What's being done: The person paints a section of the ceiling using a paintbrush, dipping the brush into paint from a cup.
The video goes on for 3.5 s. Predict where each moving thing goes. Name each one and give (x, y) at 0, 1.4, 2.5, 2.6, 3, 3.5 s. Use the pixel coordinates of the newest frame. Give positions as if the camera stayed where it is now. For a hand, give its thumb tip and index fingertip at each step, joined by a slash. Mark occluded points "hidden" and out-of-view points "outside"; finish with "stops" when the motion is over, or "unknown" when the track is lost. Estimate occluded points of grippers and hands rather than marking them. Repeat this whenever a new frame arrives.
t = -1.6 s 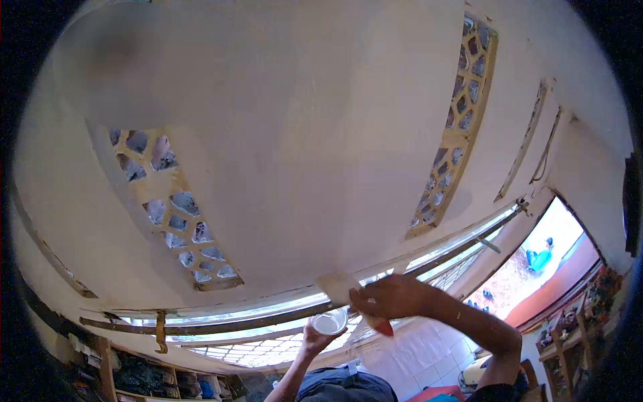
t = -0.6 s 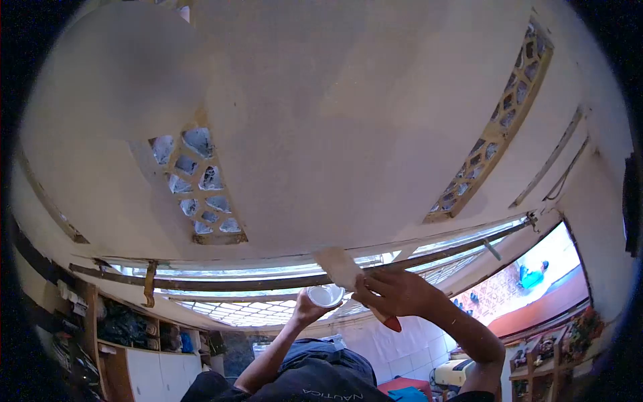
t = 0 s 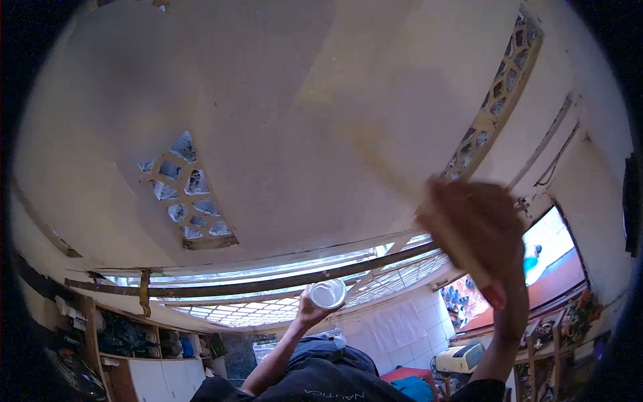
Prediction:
paintbrush with red-tipped handle: (427, 216) (510, 56) (416, 155) (386, 229) (494, 86) (356, 262)
right hand: (417, 227)/(421, 193) (506, 70)/(491, 25) (420, 184)/(417, 167) (393, 250)/(387, 235) (483, 81)/(486, 64) (372, 273)/(358, 263)

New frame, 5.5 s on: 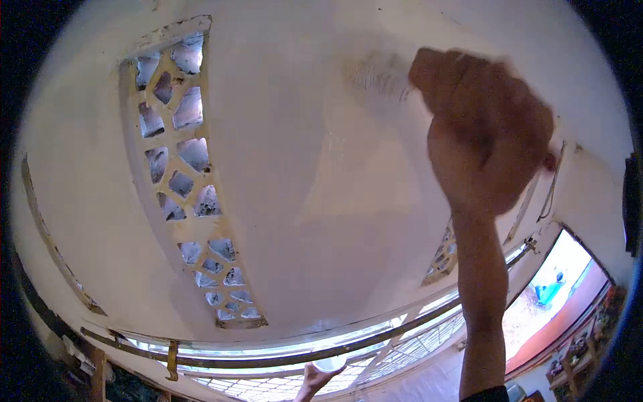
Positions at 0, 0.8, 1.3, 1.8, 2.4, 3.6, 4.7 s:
paintbrush with red-tipped handle: (427, 90) (440, 160) (339, 329) (406, 191) (365, 334) (374, 327) (369, 322)
small plastic paint cup: (330, 361) (338, 360) (337, 353) (339, 353) (339, 356) (348, 358) (345, 353)
left hand: (340, 364)/(334, 355) (317, 348)/(335, 344) (351, 361)/(342, 343) (357, 363)/(341, 344) (355, 363)/(345, 352) (364, 366)/(356, 356) (363, 362)/(348, 345)
right hand: (498, 106)/(469, 140) (375, 290)/(379, 298) (365, 348)/(370, 352) (449, 237)/(461, 219) (366, 353)/(382, 355) (376, 338)/(378, 326) (375, 331)/(362, 317)

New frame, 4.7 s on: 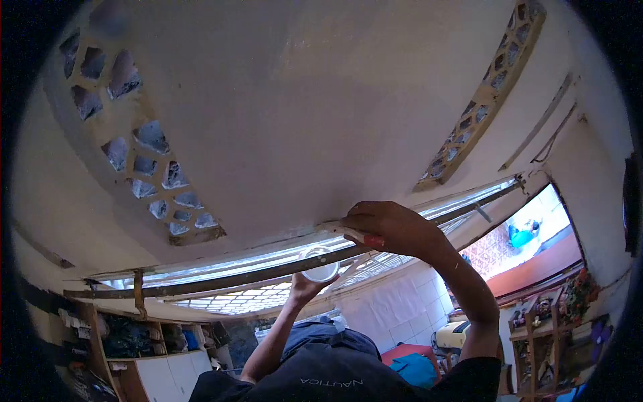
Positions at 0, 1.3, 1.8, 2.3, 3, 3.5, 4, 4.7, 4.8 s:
paintbrush with red-tipped handle: (350, 232) (376, 190) (457, 55) (328, 202) (264, 58) (282, 251) (283, 216) (324, 196) (316, 240)
small plastic paint cup: (320, 264) (317, 261) (318, 262) (311, 269) (307, 266) (298, 273) (294, 274) (289, 268) (289, 272)
left hand: (340, 277)/(324, 255) (336, 273)/(323, 252) (334, 273)/(324, 250) (310, 270)/(316, 255) (295, 263)/(310, 251) (298, 280)/(304, 264) (311, 285)/(301, 263) (302, 279)/(295, 260) (307, 282)/(297, 261)
right hand: (356, 243)/(342, 225) (384, 216)/(382, 208) (459, 62)/(445, 30) (348, 239)/(338, 230) (283, 127)/(279, 101) (307, 280)/(283, 276) (315, 251)/(277, 222) (349, 245)/(328, 228) (341, 275)/(321, 262)

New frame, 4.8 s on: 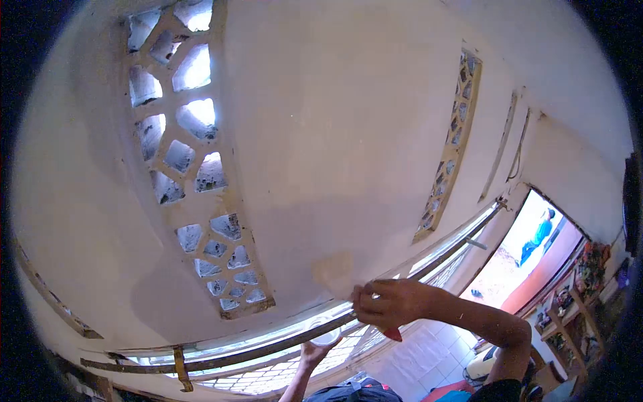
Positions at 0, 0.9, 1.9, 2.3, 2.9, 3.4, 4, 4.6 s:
paintbrush with red-tipped handle: (354, 291) (308, 309) (412, 177) (313, 291) (469, 38) (392, 335) (403, 358) (402, 346)
small plastic paint cup: (323, 333) (314, 333) (311, 334) (312, 333) (310, 334) (336, 354) (380, 358) (388, 349)
left hand: (342, 337)/(328, 323) (317, 340)/(314, 323) (331, 340)/(309, 325) (332, 340)/(310, 326) (330, 339)/(311, 325) (354, 361)/(337, 342) (385, 365)/(379, 346) (396, 355)/(387, 336)
right hand: (377, 313)/(362, 305) (325, 319)/(304, 306) (368, 212)/(369, 196) (319, 299)/(312, 287) (423, 154)/(418, 139) (401, 334)/(402, 331) (402, 355)/(403, 357) (399, 343)/(403, 347)

